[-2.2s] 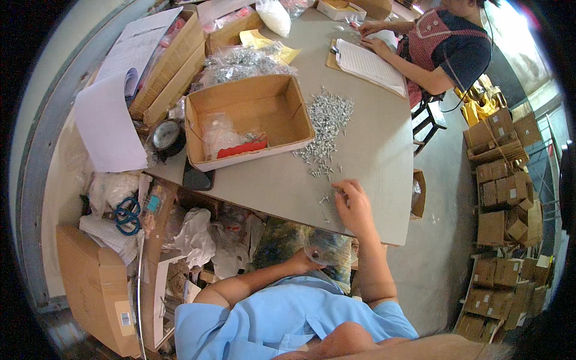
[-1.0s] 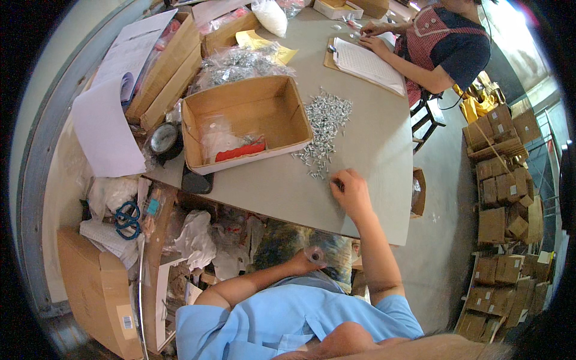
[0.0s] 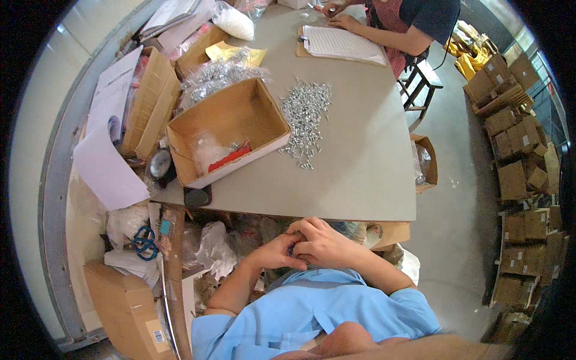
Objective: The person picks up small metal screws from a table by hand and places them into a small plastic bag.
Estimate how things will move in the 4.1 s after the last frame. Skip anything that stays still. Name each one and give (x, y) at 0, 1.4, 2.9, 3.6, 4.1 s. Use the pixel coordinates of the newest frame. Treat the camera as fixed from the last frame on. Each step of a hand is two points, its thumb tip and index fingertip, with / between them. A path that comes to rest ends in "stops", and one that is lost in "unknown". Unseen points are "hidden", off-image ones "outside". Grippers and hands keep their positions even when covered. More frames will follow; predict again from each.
small clear plastic bag: (292, 249) (235, 148) stops
small clear plastic bag: hidden hidden (315, 244) (329, 245) (333, 245)
left hand: (307, 265)/(310, 246) (208, 149)/(204, 146) (320, 258)/(314, 256) (339, 258)/(335, 252) (341, 256)/(334, 250)
right hand: (303, 257)/(300, 251) (329, 168)/(321, 147) (335, 194)/(333, 183) (324, 191)/(321, 182) (307, 176)/(304, 167)

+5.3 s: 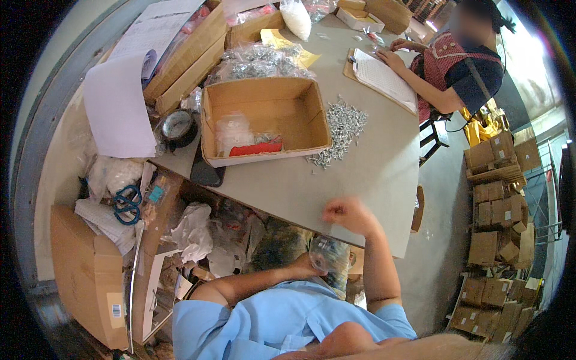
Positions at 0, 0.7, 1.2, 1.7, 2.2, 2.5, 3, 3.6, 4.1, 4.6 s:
small clear plastic bag: (320, 260) (317, 259) (312, 258) (292, 256) (314, 252) (311, 225) hidden hidden (266, 114) (266, 114)
small clear plastic bag: hidden hidden hidden hidden hidden hidden hidden (259, 116) (272, 206) (302, 255)
left hand: (326, 275)/(323, 268) (324, 273)/(319, 266) (318, 272)/(316, 264) (301, 277)/(307, 256) (313, 247)/(312, 242) (304, 210)/(301, 207) (231, 113)/(229, 110) (255, 110)/(254, 103) (278, 189)/(277, 185) (301, 272)/(293, 267)
right hand: (327, 213)/(327, 207) (333, 236)/(331, 231) (333, 243)/(333, 238) (305, 269)/(303, 261) (320, 254)/(324, 247) (329, 240)/(331, 235) (321, 169)/(325, 140) (338, 218)/(355, 192) (338, 229)/(350, 205) (347, 224)/(349, 209)

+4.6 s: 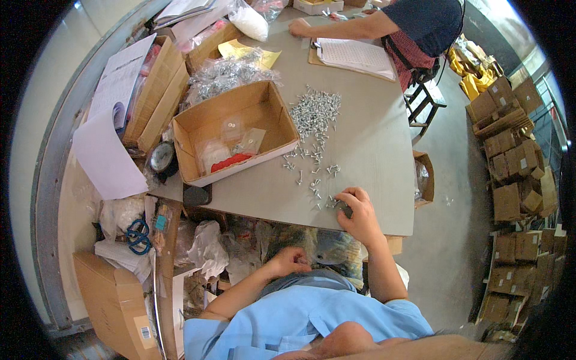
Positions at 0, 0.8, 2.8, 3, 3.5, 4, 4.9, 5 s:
small clear plastic bag: (309, 252) (323, 255) stops
pinch of small metal screws: (331, 202) (331, 202) (331, 202) (332, 202) (319, 187) hidden hidden hidden
left hand: (311, 269)/(303, 265) (331, 266)/(327, 257) (333, 266)/(328, 255) stops
right hand: (342, 212)/(340, 197) (348, 207)/(346, 195) (358, 200)/(357, 189) (338, 205)/(335, 197) (319, 191)/(320, 183) (323, 225)/(322, 218) (302, 179)/(304, 169) (301, 179)/(303, 171)

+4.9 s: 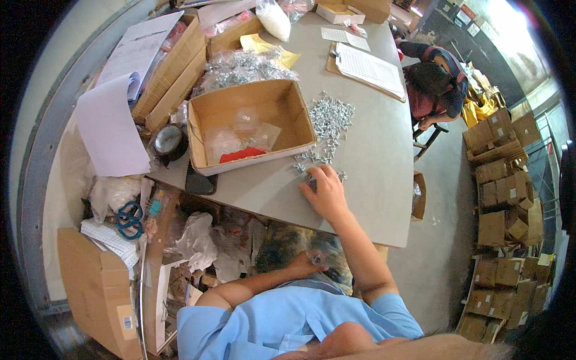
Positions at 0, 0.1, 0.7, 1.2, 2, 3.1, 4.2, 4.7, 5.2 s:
small clear plastic bag: (318, 257) (316, 257) (312, 254) (284, 260) (292, 210) hidden hidden hidden hidden
small clear bag of screws: hidden hidden hidden hidden hidden hidden (217, 52) (248, 74) (285, 123)
left hand: (327, 269)/(321, 261) (327, 268)/(320, 261) (324, 263)/(316, 260) (297, 279)/(303, 251) (280, 190)/(276, 192) (236, 133)/(237, 129) (219, 51)/(215, 49) (244, 62)/(252, 61) (283, 116)/(293, 114)
right hand: (307, 182)/(309, 173) (306, 183)/(308, 175) (324, 235)/(323, 231) (297, 271)/(295, 262) (324, 238)/(327, 233) (339, 220)/(342, 218) (335, 221)/(340, 218) (337, 216)/(340, 214) (338, 215)/(341, 214)

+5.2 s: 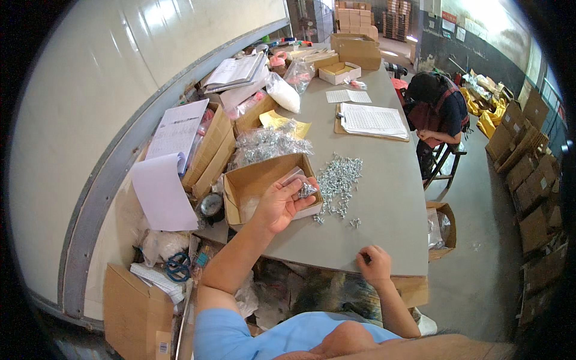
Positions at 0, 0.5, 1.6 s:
small clear bag of screws: (299, 184) (287, 172) (278, 198)
left hand: (296, 180)/(304, 177) (280, 160)/(289, 160) (267, 195)/(268, 191)

